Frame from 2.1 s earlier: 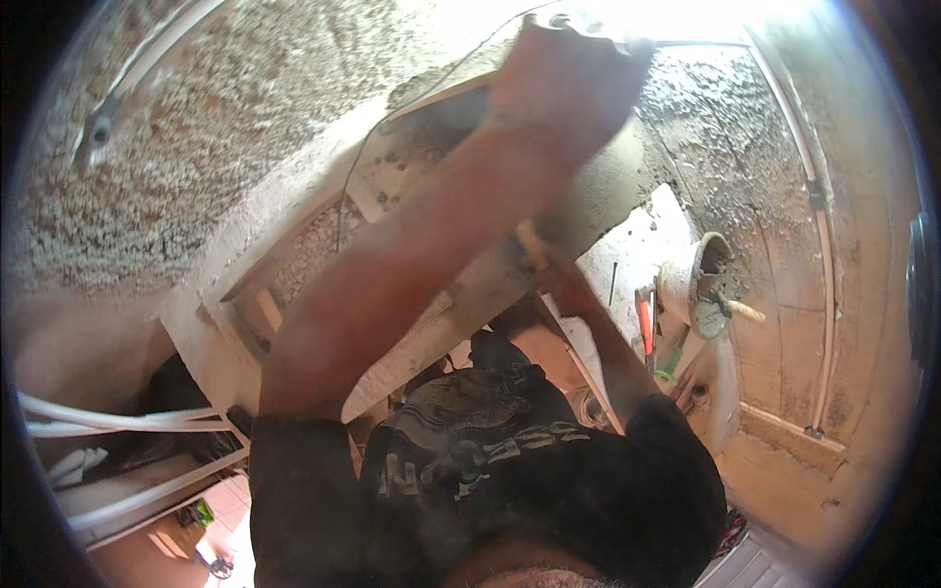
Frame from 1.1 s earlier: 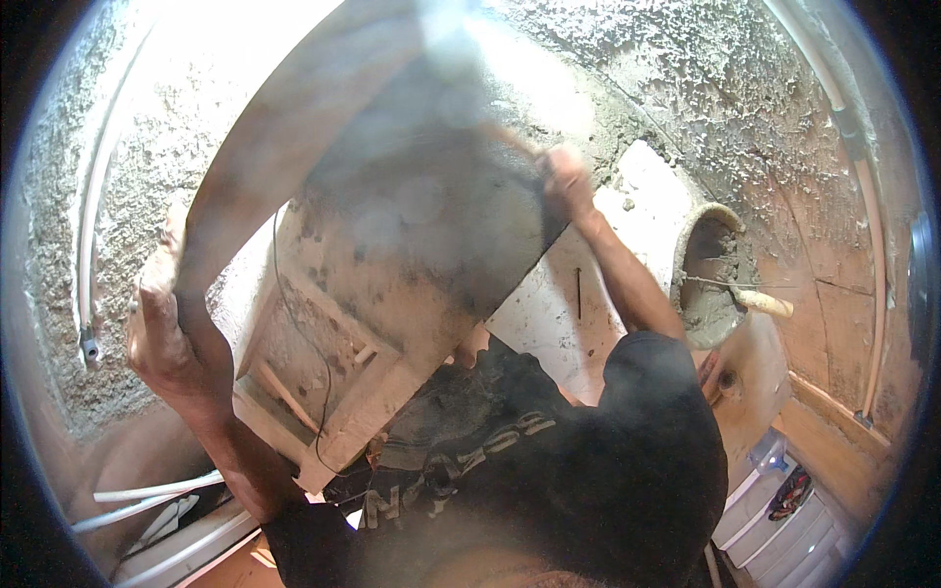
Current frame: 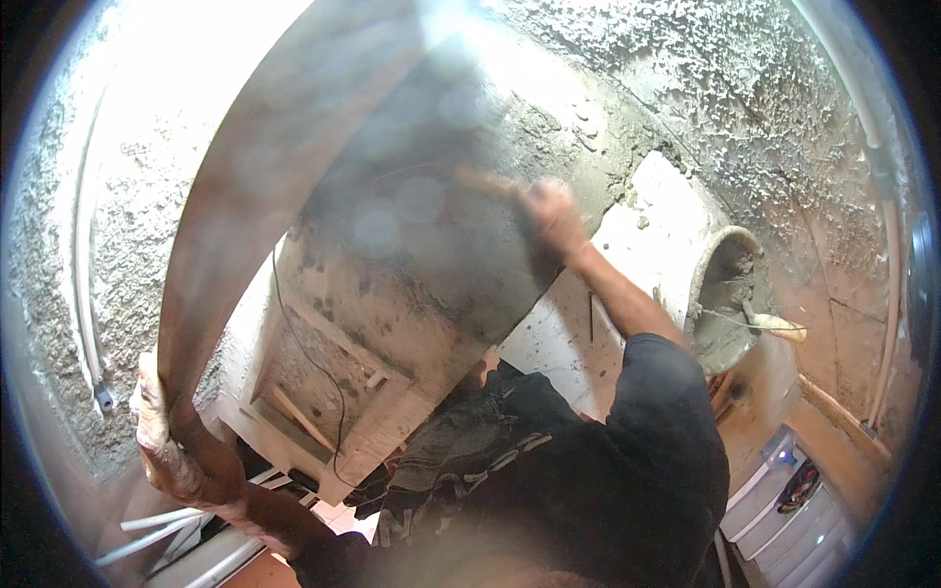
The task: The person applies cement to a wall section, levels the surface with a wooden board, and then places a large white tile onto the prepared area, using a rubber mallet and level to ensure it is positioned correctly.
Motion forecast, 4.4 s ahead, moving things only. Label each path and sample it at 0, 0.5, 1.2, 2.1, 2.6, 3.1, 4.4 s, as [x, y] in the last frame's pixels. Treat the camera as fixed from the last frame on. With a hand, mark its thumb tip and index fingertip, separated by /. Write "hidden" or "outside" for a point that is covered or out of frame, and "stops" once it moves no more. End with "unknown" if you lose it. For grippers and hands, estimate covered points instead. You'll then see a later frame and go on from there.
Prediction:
large tile with brown back: [272, 147] [278, 141] [272, 166] [285, 131] [264, 134] [252, 151] [239, 173]
short wooden stick: [503, 188] [548, 170] [494, 225] [539, 166] [547, 157] [542, 153] [463, 157]
left hand: [160, 395]/[136, 369] [150, 394]/[127, 361] [163, 392]/[141, 354] [152, 400]/[131, 361] [137, 390]/[113, 358] stops
right hand: [531, 199]/[521, 187] [573, 188]/[565, 177] [521, 244]/[512, 227] [556, 184]/[557, 175] [564, 183]/[564, 172] [558, 177]/[555, 164] [483, 163]/[470, 150]

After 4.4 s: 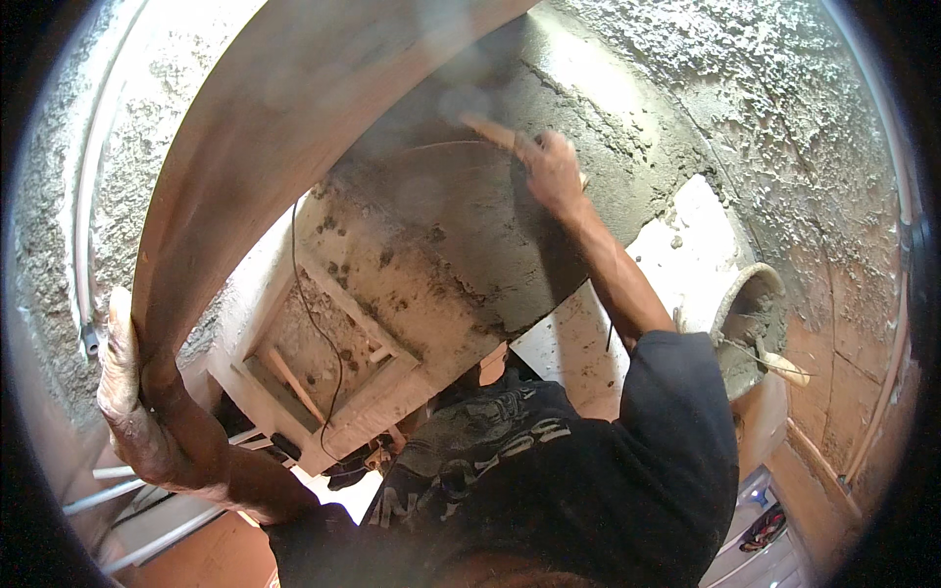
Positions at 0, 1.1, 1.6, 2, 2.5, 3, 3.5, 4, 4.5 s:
large tile with brown back: [287, 110] [260, 171] [285, 175] [269, 186] [241, 216] [232, 230] [228, 246] [224, 265] [207, 266]
short wooden stick: [512, 143] [510, 169] [605, 175] [543, 178] [486, 148] [436, 185] [506, 101] [488, 116] [449, 152]
left hand: [130, 342]/[106, 309] [142, 325]/[118, 286] [164, 328]/[139, 292] [145, 314]/[126, 269] [165, 337]/[136, 289] [164, 356]/[130, 299] unknown
right hand: [530, 153]/[520, 136] [532, 179]/[527, 169] [609, 204]/[616, 192] [545, 201]/[552, 194] [486, 171]/[490, 166] [439, 202]/[447, 189] [500, 137]/[507, 129] [482, 150]/[486, 133] [468, 168]/[466, 149]

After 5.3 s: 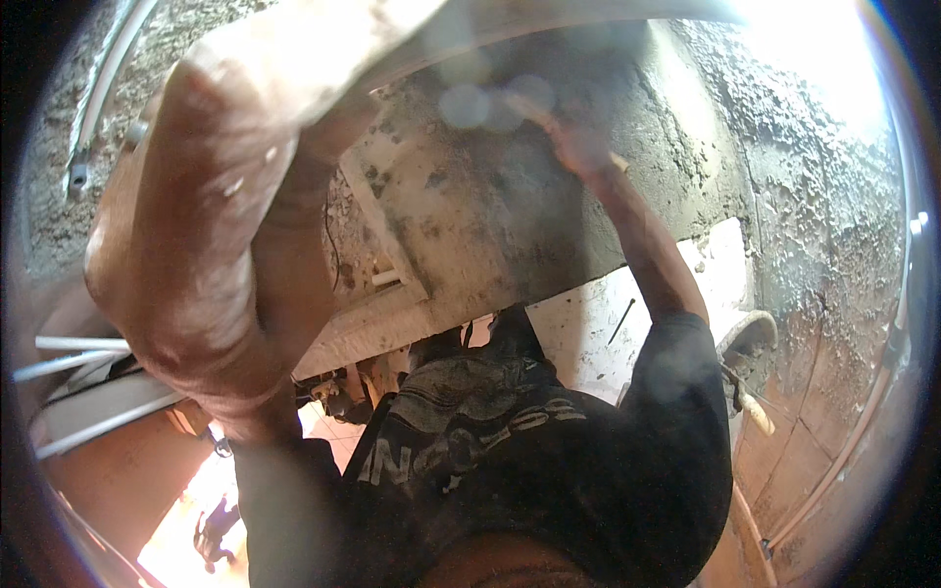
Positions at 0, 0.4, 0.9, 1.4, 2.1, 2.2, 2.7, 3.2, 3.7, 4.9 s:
large tile with brown back: [500, 21] [497, 23] [520, 2] [453, 16] [478, 1] outside [478, 5] outside outside outside
short wooden stick: [551, 125] [544, 250] [537, 186] [524, 114] [552, 90] [582, 91] [590, 102] [634, 81] [637, 75] [666, 81]
left hand: [342, 151]/[280, 24] [326, 178]/[256, 45] [381, 166]/[289, 8] [352, 240]/[217, 34] [231, 116]/[241, 6] [262, 114]/[263, 1] [220, 133]/[225, 48] [175, 138]/[173, 80] [204, 155]/[185, 71] [215, 115]/[196, 52]
right hand: [551, 131]/[537, 110] [553, 260]/[544, 242] [540, 199]/[531, 173] [525, 123]/[522, 104] [562, 103]/[552, 81] [589, 89]/[583, 60] [599, 98]/[589, 72] [637, 85]/[626, 56] [635, 87]/[631, 73] [671, 71]/[674, 66]

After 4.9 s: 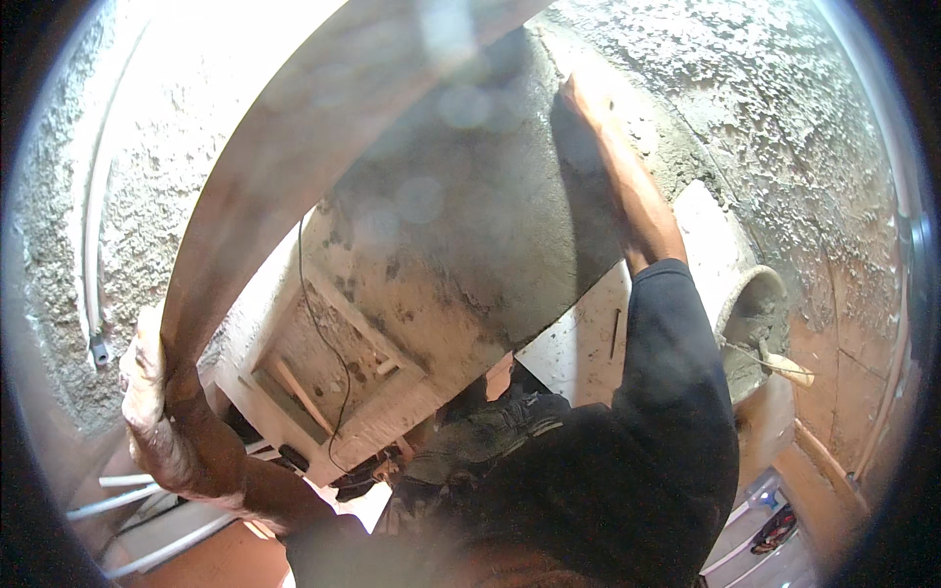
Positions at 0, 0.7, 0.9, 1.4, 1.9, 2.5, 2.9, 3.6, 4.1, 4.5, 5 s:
large tile with brown back: [309, 118] [267, 112] [120, 404] [344, 152] [212, 522] outside [626, 564] [790, 473] [814, 456] [813, 444] [826, 458]
short wooden stick: [568, 76] [622, 258] stops
left hand: [165, 362]/[139, 317] [195, 333]/[182, 292] [213, 326]/[181, 300] [240, 304]/[196, 291] [178, 421]/[164, 380] [162, 497]/[148, 449] [220, 576]/[210, 536] outside [825, 513]/[836, 499] [835, 483]/[845, 464] [868, 418]/[871, 391]
right hand: [566, 64]/[569, 56] [649, 217]/[657, 201] [722, 50]/[737, 27] outside unknown

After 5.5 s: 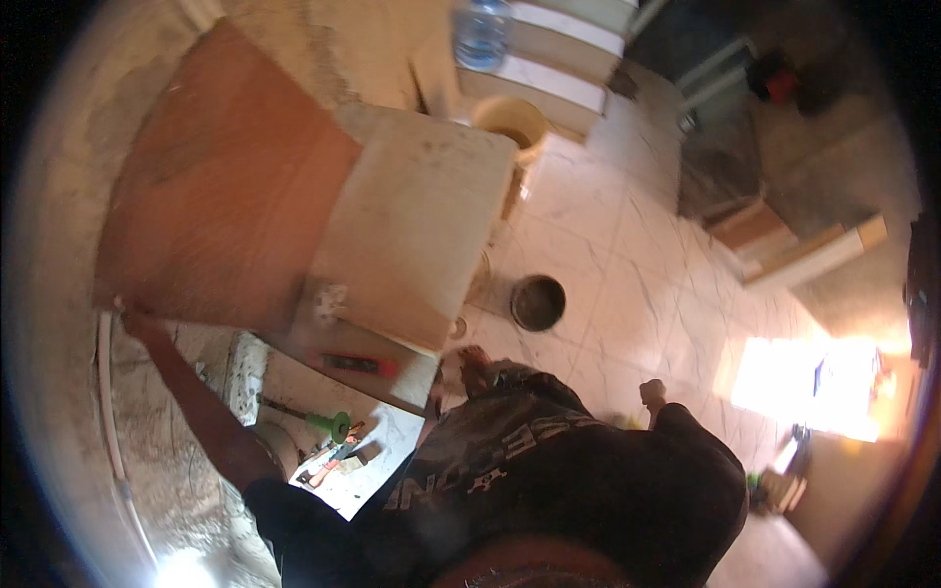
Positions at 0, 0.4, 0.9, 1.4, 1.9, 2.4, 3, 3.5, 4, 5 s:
large tile with brown back: [221, 198] [212, 197] [232, 182] stops
long wooden leveling board: hidden hidden [603, 104] [603, 104] [603, 104] [603, 104] [605, 107] [608, 104] [621, 94] [679, 89]
left hand: [124, 291]/[127, 291] [130, 294]/[128, 301] [475, 309]/[469, 305] [573, 278]/[567, 282] [628, 115]/[618, 116] [628, 5]/outside outside outside outside [606, 100]/[598, 107]
right hand: [633, 389]/[639, 391] [607, 400]/[608, 400] [687, 316]/[685, 319] [686, 313]/[686, 313] [717, 269]/[715, 275] [674, 167]/[672, 169] [607, 109]/[606, 111] [610, 113]/[607, 108] [626, 101]/[624, 102] [723, 136]/[719, 126]

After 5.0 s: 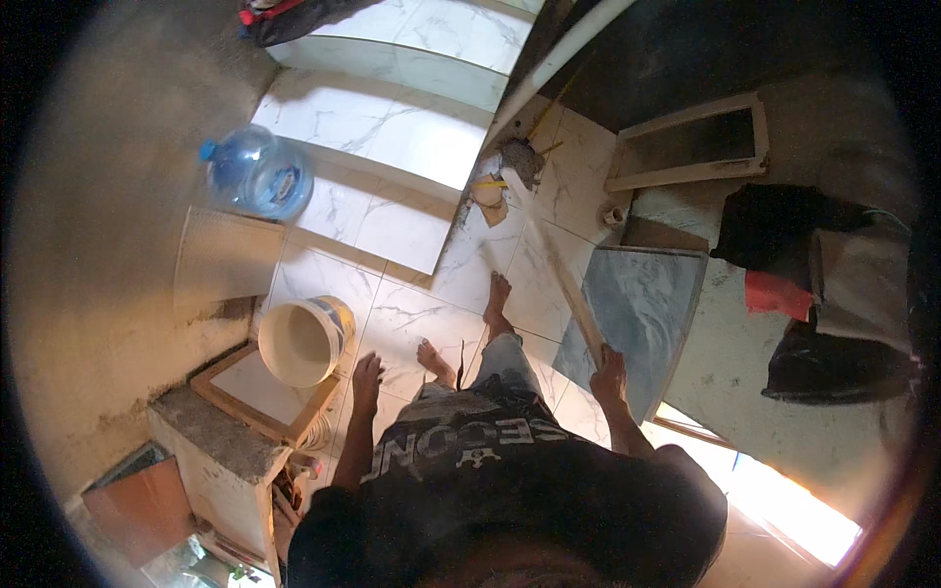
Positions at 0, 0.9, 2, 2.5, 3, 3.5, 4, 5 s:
long wooden leveling board: [556, 265] [337, 436] outside outside outside outside outside outside
small metal scraper: hidden hidden [261, 583] [261, 583] [261, 583] [253, 565] [257, 581] outside
left hand: [377, 358]/[375, 352] [313, 483]/[314, 457] outside outside outside outside outside outside
right hand: [601, 368]/[605, 344] [450, 318]/[428, 321] [349, 442]/[349, 434] [320, 570]/[318, 566] [259, 573]/[258, 569] [252, 566]/[248, 564] [254, 578]/[254, 576] outside

